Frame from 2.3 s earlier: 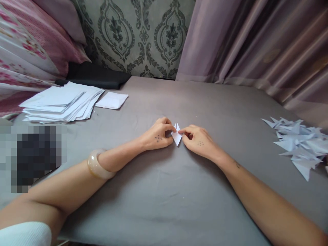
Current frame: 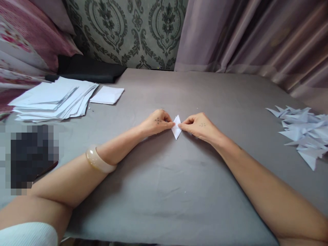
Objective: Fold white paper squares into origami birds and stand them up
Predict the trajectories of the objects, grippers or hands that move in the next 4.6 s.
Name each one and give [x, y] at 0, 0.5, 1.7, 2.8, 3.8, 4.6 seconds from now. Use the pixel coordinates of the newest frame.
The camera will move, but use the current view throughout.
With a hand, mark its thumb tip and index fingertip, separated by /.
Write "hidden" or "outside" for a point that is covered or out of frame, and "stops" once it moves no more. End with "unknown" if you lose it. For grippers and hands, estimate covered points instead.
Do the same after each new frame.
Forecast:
left hand: [174, 125]/[170, 128] [174, 126]/[170, 128] [175, 132]/[178, 125] [177, 130]/[175, 130] [178, 127]/[174, 131] [172, 133]/[175, 135]
right hand: [180, 126]/[183, 130] [179, 127]/[183, 130] [191, 127]/[183, 126] [189, 127]/[177, 122] [179, 128]/[181, 117] [186, 139]/[181, 134]

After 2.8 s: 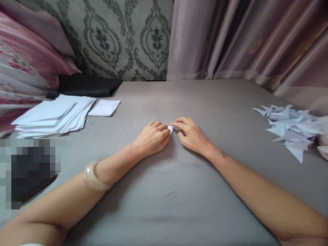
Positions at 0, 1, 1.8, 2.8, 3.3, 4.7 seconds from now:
white folded paper origami bird: [171, 129] [172, 136] [173, 134] stops
left hand: [170, 135]/[169, 135] [171, 132]/[167, 136] [166, 138]/[169, 140] [170, 135]/[165, 140] [170, 136]/[162, 140] [169, 135]/[170, 136]
right hand: [182, 131]/[170, 127] [172, 133]/[173, 123] [179, 143]/[174, 139] [173, 135]/[180, 141] [175, 135]/[180, 140] [176, 136]/[173, 137]

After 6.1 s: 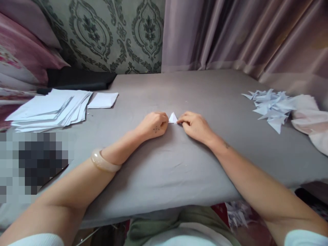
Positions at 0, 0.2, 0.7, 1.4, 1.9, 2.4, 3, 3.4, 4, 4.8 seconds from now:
white folded paper origami bird: [173, 119] [173, 119] [173, 121] [170, 116] [167, 118] [167, 116] [161, 102] [159, 100] [166, 106] [168, 110]
left hand: [164, 123]/[167, 128] [161, 119]/[167, 121] [163, 120]/[169, 121] [168, 116]/[167, 118] [167, 116]/[165, 119] [162, 115]/[163, 111] [166, 104]/[165, 105] [158, 101]/[157, 101] [166, 107]/[169, 106] [167, 108]/[169, 106]
right hand: [185, 122]/[176, 123] [186, 119]/[178, 116] [182, 125]/[175, 127] [174, 115]/[172, 118] [171, 116]/[168, 117] [179, 114]/[172, 109] [182, 106]/[178, 101] [178, 104]/[176, 101] [171, 104]/[172, 106] [171, 107]/[174, 109]

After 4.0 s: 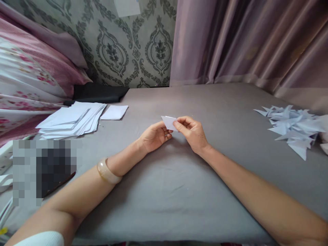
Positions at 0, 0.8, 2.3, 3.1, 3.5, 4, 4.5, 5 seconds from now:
white folded paper origami bird: [170, 124] [171, 127] [172, 125] [170, 132] [169, 132] [171, 133] stops
left hand: [170, 124]/[172, 123] [170, 125]/[172, 124] [171, 123]/[171, 124] [171, 130]/[165, 134] [170, 132]/[168, 134] [169, 132]/[167, 133] [170, 132]/[168, 129] [173, 133]/[168, 136]
right hand: [174, 123]/[175, 124] [174, 126]/[177, 127] [175, 125]/[176, 126] [182, 126]/[182, 123] [175, 132]/[171, 131] [175, 133]/[175, 134] [182, 130]/[178, 126] [181, 130]/[177, 128]

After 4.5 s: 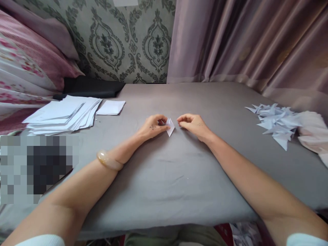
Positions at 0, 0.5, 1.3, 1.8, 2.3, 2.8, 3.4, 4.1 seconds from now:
left hand: [170, 127]/[167, 123] [172, 127]/[167, 130] [171, 125]/[169, 128] [171, 125]/[169, 128] [172, 125]/[172, 127] stops
right hand: [181, 124]/[177, 121] [180, 125]/[176, 123] [173, 125]/[172, 127] [170, 121]/[172, 126] [172, 123]/[174, 126] [171, 124]/[175, 125] stops

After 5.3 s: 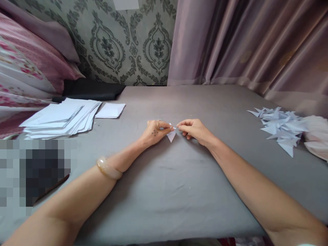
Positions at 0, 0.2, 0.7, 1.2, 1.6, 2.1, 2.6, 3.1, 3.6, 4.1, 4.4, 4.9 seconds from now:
white folded paper origami bird: [172, 133] [172, 133] [172, 133] [172, 133] [167, 126] [169, 127] [171, 132] stops
left hand: [174, 129]/[174, 131] [174, 129]/[174, 131] [173, 129]/[175, 131] [173, 131]/[172, 129] [167, 128]/[165, 125] [162, 127]/[165, 128] [172, 130]/[169, 126] [171, 129]/[170, 130] [171, 129]/[170, 131] [171, 129]/[172, 130] stops
right hand: [178, 129]/[177, 128] [177, 130]/[174, 129] [176, 129]/[175, 131] [177, 127]/[174, 129] [173, 132]/[171, 130] [178, 127]/[173, 128] [172, 130]/[172, 132] [176, 130]/[174, 129] [171, 124]/[172, 130] [172, 127]/[173, 131] stops

